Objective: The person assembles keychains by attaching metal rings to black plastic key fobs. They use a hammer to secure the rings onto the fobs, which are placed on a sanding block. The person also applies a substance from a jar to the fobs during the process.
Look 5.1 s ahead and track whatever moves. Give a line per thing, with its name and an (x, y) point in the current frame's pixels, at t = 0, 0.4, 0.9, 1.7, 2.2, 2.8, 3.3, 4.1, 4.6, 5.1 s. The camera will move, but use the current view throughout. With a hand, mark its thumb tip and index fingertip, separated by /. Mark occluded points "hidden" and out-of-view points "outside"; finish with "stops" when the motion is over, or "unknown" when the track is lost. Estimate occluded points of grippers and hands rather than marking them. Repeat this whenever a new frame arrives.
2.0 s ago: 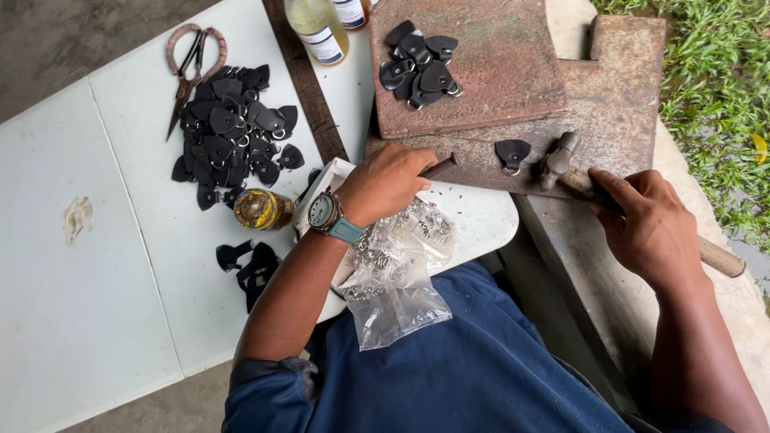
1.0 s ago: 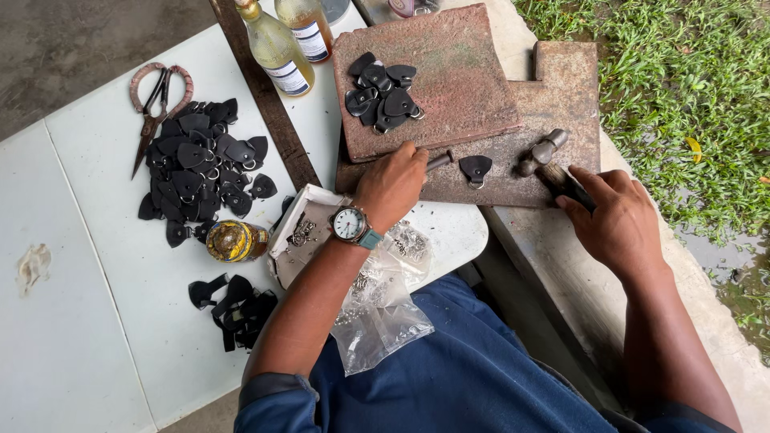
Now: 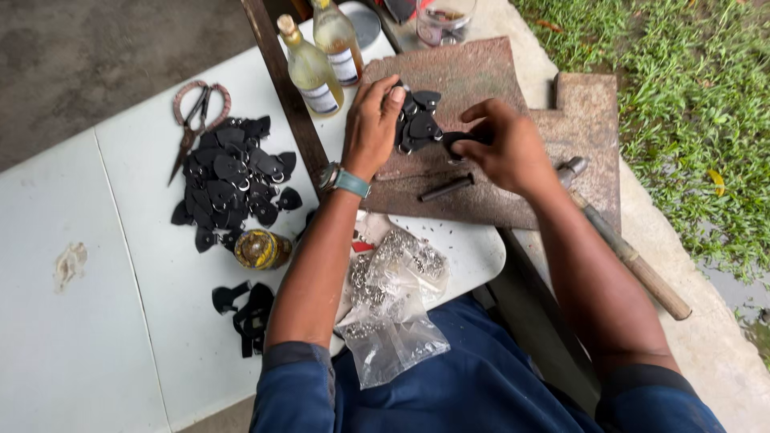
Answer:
ball-peen hammer: (617, 241) (617, 241) (617, 241) (617, 241) (617, 241) (617, 241) (617, 241) (603, 237) (411, 250) (305, 269)
metal punch rod: (446, 188) (446, 188) (446, 188) (446, 188) (446, 188) (446, 188) (446, 189) (446, 192) (332, 252) (280, 269)
bunch of black key fobs with rings: (415, 120) (423, 124) (412, 115) (399, 113) (358, 119) (214, 160) (232, 168) hidden hidden hidden
small glass jar of amber glue: (265, 250) (265, 250) (265, 250) (265, 250) (265, 250) (265, 250) (265, 250) (265, 250) (265, 250) (239, 243)
yellow jar lid: (255, 249) (255, 249) (255, 249) (255, 249) (255, 249) (255, 249) (255, 249) (255, 249) (255, 249) (250, 233)
left hand: (399, 91)/(394, 78) (418, 88)/(405, 69) (413, 78)/(401, 73) (389, 67)/(384, 83) (339, 70)/(345, 84) (195, 129)/(207, 144) (207, 151)/(189, 137) (428, 203)/(424, 201) (317, 270)/(316, 267) (241, 274)/(217, 254)
right hand: (456, 149)/(465, 122) (414, 152)/(441, 91) (404, 130)/(411, 87) (384, 121)/(389, 89) (338, 132)/(344, 100) (207, 180)/(203, 144) (276, 172)/(252, 132) (586, 245)/(593, 214) (401, 245)/(383, 225) (322, 242)/(317, 218)

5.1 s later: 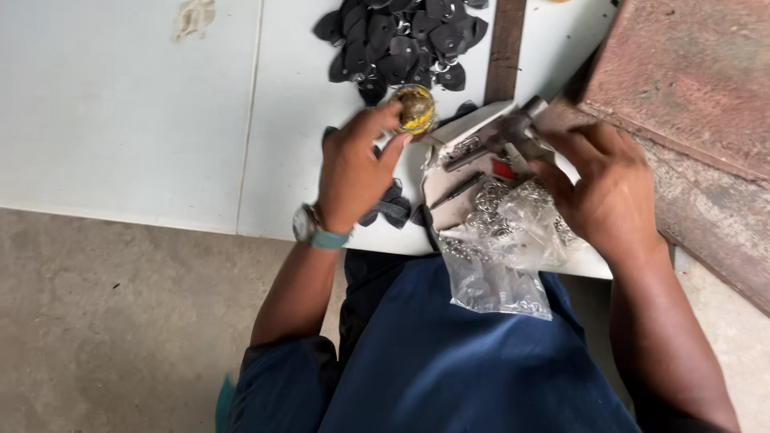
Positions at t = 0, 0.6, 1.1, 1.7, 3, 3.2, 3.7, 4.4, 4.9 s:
ball-peen hammer: (571, 186) (580, 207) stops
small glass jar of amber glue: (413, 114) (395, 133) (408, 118) (408, 122) outside outside stops
yellow jar lid: (413, 108) (414, 110) (481, 98) hidden (473, 108) stops
black leather fob blank: hidden hidden hidden (362, 157) (685, 103) (681, 104) (673, 106) (691, 58) (696, 42)
left hand: (411, 148)/(401, 114) (404, 153)/(399, 112) (387, 161)/(373, 149) (368, 163)/(363, 154) (682, 103)/(693, 82) (677, 105)/(682, 85) (676, 94)/(686, 84) (693, 38)/(702, 32) (498, 120)/(498, 115)
right hand: (529, 161)/(542, 134) (412, 138)/(376, 76) (453, 128)/(459, 57) (405, 161)/(418, 144) outside outside outside (692, 199)/(683, 153) (564, 213)/(542, 171)

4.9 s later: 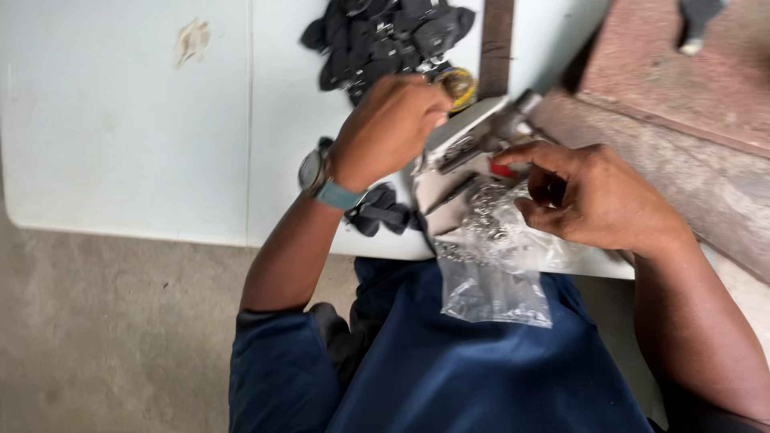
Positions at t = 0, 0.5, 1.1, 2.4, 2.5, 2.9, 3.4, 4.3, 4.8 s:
black leather fob blank: hidden hidden (432, 136) outside stops
black leather fob blank: hidden hidden hidden (750, 147) outside (696, 82) (686, 80) (696, 69) outside
left hand: (447, 111)/(448, 105) (384, 176)/(379, 174) (420, 119)/(415, 117) outside outside (715, 77)/(736, 43) (713, 59)/(713, 42) (712, 37)/(704, 38) outside
right hand: (520, 208)/(497, 163) (435, 201)/(426, 155) (440, 166)/(481, 83) outside outside outside outside (717, 178)/(712, 118) outside

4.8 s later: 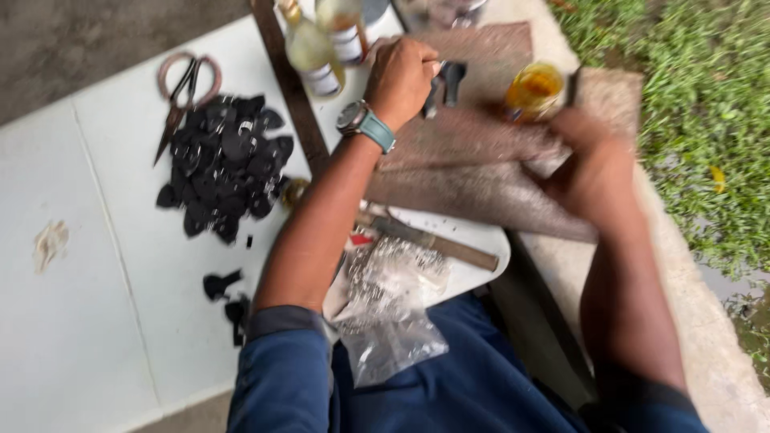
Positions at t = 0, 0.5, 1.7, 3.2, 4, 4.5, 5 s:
black leather fob blank: hidden hidden (416, 187) (498, 189) (493, 185) (490, 148) (488, 102)
left hand: (435, 69)/(434, 64) (260, 258)/(257, 252) (416, 186)/(416, 163) (480, 171)/(476, 174) (478, 165)/(479, 164) (473, 134)/(467, 140) (343, 170)/(342, 170)
right hand: (512, 161)/(522, 119) (388, 227)/(373, 182) unknown

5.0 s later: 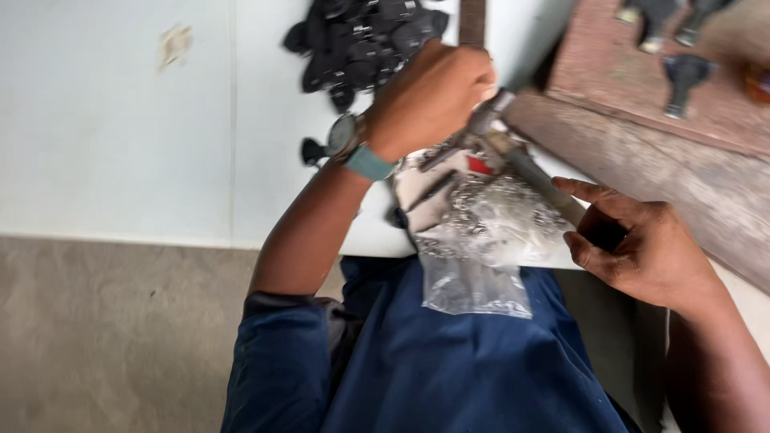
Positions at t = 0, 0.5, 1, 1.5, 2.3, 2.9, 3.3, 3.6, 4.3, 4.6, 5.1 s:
black leather fob blank: (309, 152) (310, 137) (326, 130) (322, 128) (321, 123) (441, 37) (483, 37) (514, 37) (590, 38) (640, 85) (640, 85)
left hand: (495, 85)/(492, 85) (322, 176)/(320, 152) (298, 136)/(293, 131) (292, 137)/(291, 120) (297, 127)/(292, 119) (290, 132)/(289, 126) (279, 124)/(281, 123) (408, 117)/(404, 111) (557, 8)/outside (471, 23)/(462, 26) (550, 127)/(549, 111)
right hand: (571, 242)/(560, 184) (382, 187)/(363, 134) (329, 124)/(289, 102) (318, 142)/(294, 94) (347, 138)/(323, 130) (446, 42)/outside (585, 9)/outside outside (590, 62)/outside outside outside

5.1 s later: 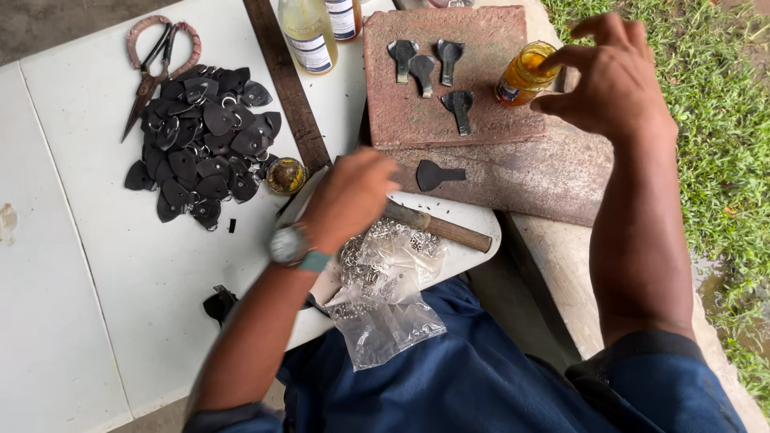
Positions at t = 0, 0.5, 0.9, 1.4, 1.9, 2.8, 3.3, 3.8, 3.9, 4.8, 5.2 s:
black leather fob blank: (437, 176) (450, 161) (413, 129) (404, 109) stops
black leather fob blank: hidden hidden hidden hidden hidden (175, 266) (162, 238) (156, 244) (169, 213) (390, 85) (390, 85)
black leather fob blank: hidden hidden hidden hidden hidden (252, 242) (252, 242) (252, 242) (252, 242) (252, 242) (226, 239)
left hand: (392, 184)/(385, 172) (433, 168)/(442, 161) (404, 106)/(401, 116) (385, 97)/(396, 94) (213, 217)/(215, 214) (184, 260)/(164, 245) (149, 230)/(146, 228) (145, 232)/(141, 232) (160, 206)/(160, 202) (249, 212)/(266, 205) (204, 235)/(202, 230)
right hand: (540, 113)/(549, 71) (529, 107)/(540, 71) (535, 116)/(537, 70) (589, 99)/(606, 56) (375, 169)/(345, 126) (190, 251)/(132, 196) (209, 227)/(165, 228) (221, 270)/(195, 273) (258, 284)/(222, 286) (325, 239)/(282, 233) (267, 235)/(230, 239)

